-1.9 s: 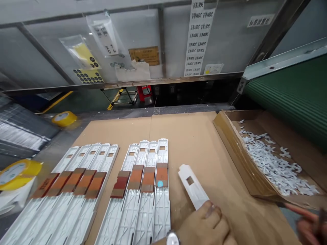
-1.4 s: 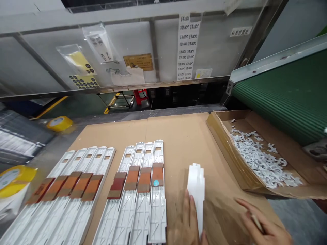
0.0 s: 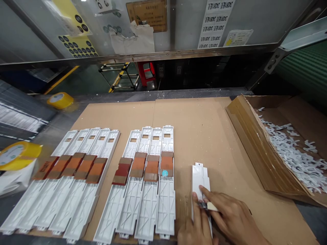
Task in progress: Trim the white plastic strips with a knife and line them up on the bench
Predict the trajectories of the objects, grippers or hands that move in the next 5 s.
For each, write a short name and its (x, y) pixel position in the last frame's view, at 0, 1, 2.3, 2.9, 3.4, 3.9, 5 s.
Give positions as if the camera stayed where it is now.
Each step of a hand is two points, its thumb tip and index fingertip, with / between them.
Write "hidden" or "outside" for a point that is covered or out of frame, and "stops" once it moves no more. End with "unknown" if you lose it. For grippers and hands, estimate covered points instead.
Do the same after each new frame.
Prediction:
white ribbed plastic strip with square hole: (202, 211) (192, 222) outside outside outside hidden (99, 212)
craft knife with cream handle: (214, 207) hidden outside (239, 232) outside hidden hidden
dark red taped weight block: (122, 171) (122, 171) (122, 171) (122, 171) (122, 171) (121, 170) (102, 214)
left hand: (211, 233)/(201, 204) (178, 210)/(198, 201) outside outside outside/(117, 239) unknown

